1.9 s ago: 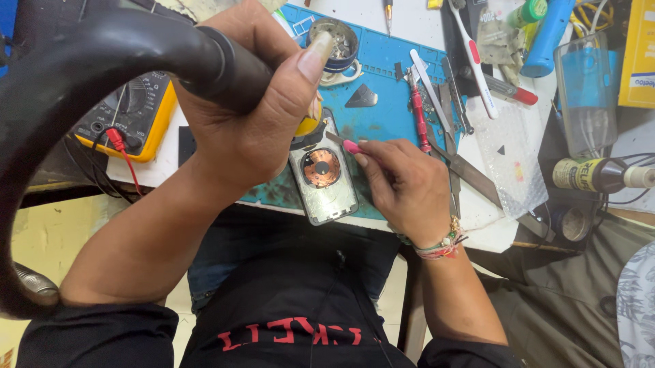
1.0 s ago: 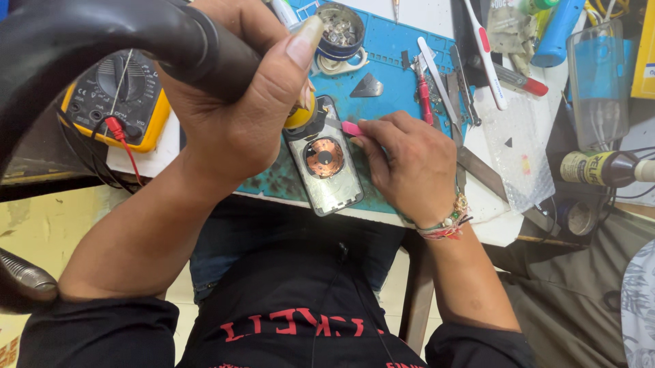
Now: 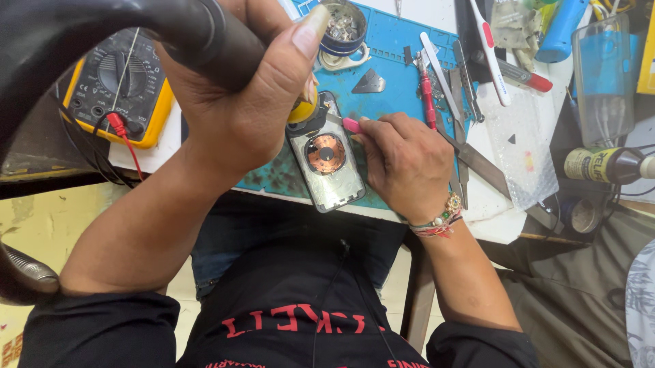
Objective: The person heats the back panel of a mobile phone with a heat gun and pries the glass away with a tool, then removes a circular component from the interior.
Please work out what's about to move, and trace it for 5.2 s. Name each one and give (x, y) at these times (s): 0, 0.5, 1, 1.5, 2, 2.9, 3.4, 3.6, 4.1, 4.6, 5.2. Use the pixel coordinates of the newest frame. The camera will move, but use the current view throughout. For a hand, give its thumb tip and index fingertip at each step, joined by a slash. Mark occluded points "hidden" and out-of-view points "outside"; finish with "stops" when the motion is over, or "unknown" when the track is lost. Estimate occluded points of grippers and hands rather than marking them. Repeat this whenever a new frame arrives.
black and yellow heat gun: (246, 63) (254, 73) (245, 81) (235, 86) (216, 96) (210, 98) (212, 97) (246, 76) (252, 45) (243, 39) (233, 39)
left hand: (310, 30)/(296, 68) (314, 45)/(296, 76) (310, 55)/(284, 80) (300, 58)/(277, 85) (282, 66)/(264, 98) (275, 66)/(257, 102) (279, 62)/(261, 100) (311, 48)/(291, 81) (311, 20)/(269, 12) (301, 17)/(266, 28) (291, 16)/(247, 23)

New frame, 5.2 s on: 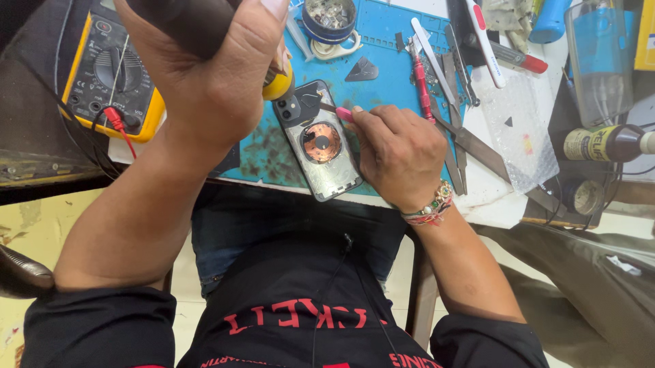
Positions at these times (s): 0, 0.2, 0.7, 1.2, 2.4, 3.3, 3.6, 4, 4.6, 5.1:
black and yellow heat gun: (213, 31) (221, 30) (246, 49) (255, 63) hidden hidden hidden hidden hidden hidden
pink-handled blade tool: (344, 113) (344, 113) (343, 113) (343, 113) (364, 118) (362, 139) (361, 139) (324, 126) (371, 99) (350, 181)
left hand: (271, 5)/(226, 13) (278, 0)/(237, 15) (307, 20)/(281, 39) (322, 35)/(298, 71) unknown
right hand: (351, 122)/(354, 113) (351, 122)/(353, 113) (352, 122)/(353, 111) (352, 121)/(353, 110) (369, 127)/(373, 114) (366, 147)/(374, 134) (365, 147)/(373, 134) (334, 134)/(338, 124) (373, 111)/(377, 98) (359, 191)/(348, 181)

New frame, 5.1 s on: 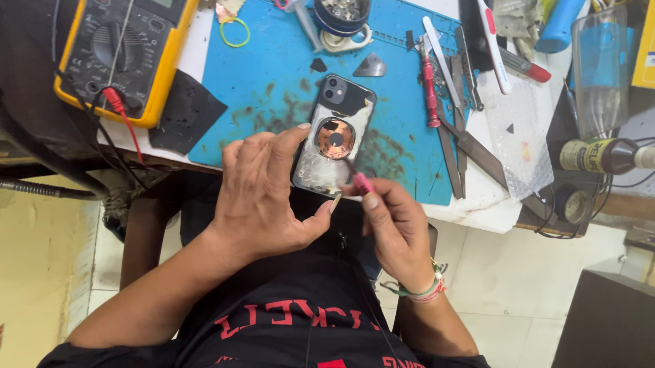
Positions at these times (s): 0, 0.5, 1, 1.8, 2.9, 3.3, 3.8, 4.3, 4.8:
pink-handled blade tool: (362, 183) (421, 154) (402, 146) (430, 127) (401, 146) stops
phone with exposed copper coil: (334, 137) (330, 144) (326, 147) (327, 146) (320, 142) (320, 143) (321, 143) (328, 140) (331, 139)
small triangular black glass shard: hidden hidden (378, 121) (411, 114) stops
left hand: (329, 204)/(303, 127) (324, 182)/(312, 114) (329, 174)/(301, 115) (329, 178)/(301, 115) (319, 170)/(308, 108) (320, 171)/(309, 109) (320, 170)/(309, 111) (362, 179)/(360, 115) (375, 177)/(365, 117)
right hand: (371, 194)/(360, 183) (424, 165)/(433, 153) (405, 158)/(416, 146) (431, 138)/(439, 131) (401, 156)/(414, 141) (400, 154)/(411, 139) (404, 153)/(414, 141) stops

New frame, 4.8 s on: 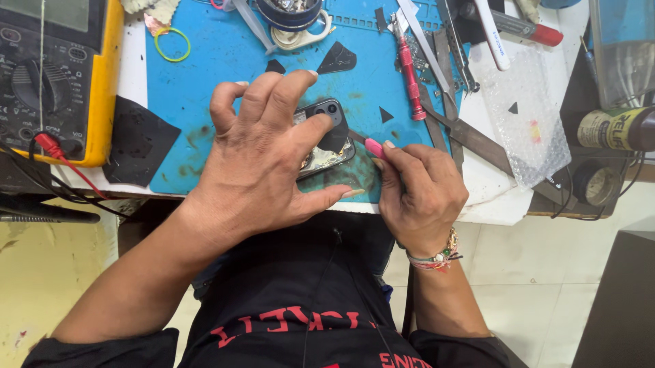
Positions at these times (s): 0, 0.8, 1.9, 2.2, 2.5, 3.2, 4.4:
pink-handled blade tool: (374, 148) (376, 148) (374, 147) (376, 151) (379, 165) (369, 159) (368, 158)
phone with exposed copper coil: (302, 146) (310, 146) (286, 157) (279, 156) (278, 151) (279, 152) (270, 164)
left hand: (345, 194)/(324, 129) (339, 186)/(323, 126) (293, 190)/(256, 111) (285, 189)/(245, 122) (285, 186)/(251, 115) (294, 185)/(265, 113) (327, 227)/(302, 200)
right hand: (381, 155)/(389, 145) (381, 156)/(390, 144) (378, 156)/(387, 143) (379, 161)/(389, 147) (384, 171)/(392, 159) (372, 167)/(380, 152) (372, 164)/(380, 150)

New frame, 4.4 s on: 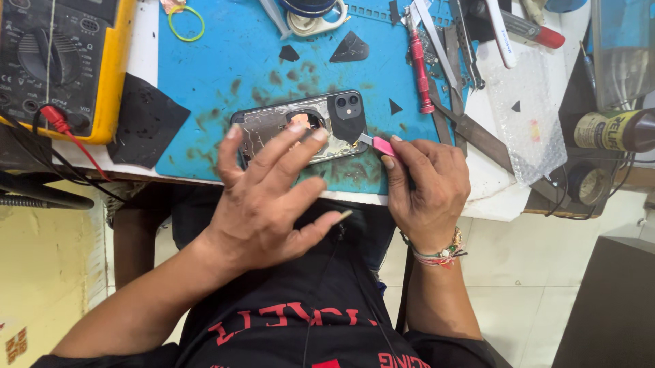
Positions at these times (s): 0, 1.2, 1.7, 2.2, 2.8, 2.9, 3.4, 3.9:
black and yellow heat gun: hidden hidden (217, 185) (141, 206) (276, 38) (277, 37) (257, 60) (255, 76)
pink-handled blade tool: (383, 146) (359, 243) (229, 246) (182, 249) (402, 178) (393, 172) (386, 158) (389, 156)
right hand: (386, 152)/(396, 139) (341, 219)/(350, 207) (168, 262)/(160, 194) (122, 291)/(120, 266) (409, 192)/(408, 174) (402, 185)/(404, 167) (393, 169)/(400, 149) (393, 166)/(405, 152)

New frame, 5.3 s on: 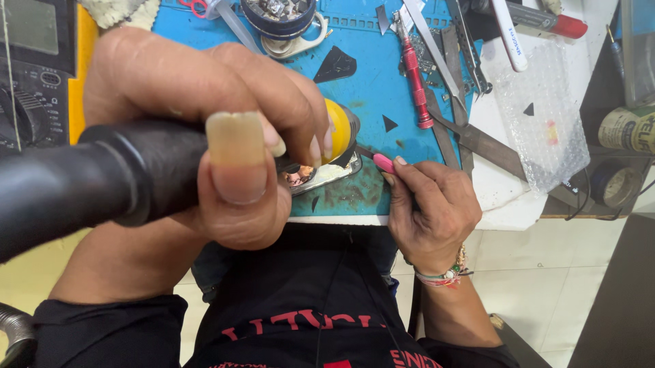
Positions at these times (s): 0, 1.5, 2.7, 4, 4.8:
black and yellow heat gun: (210, 164) (151, 131) (173, 146) (201, 172) (198, 168)
pink-handled blade tool: (384, 163) (386, 161) (385, 161) (385, 161) (365, 167)
left hand: (280, 164)/(252, 141) (177, 126)/(204, 130) (212, 149)/(234, 165) (285, 165)/(268, 179) (283, 158)/(270, 175)
right hand: (389, 170)/(399, 159) (391, 169)/(401, 160) (391, 169)/(400, 159) (390, 170)/(400, 158) (371, 177)/(380, 159)

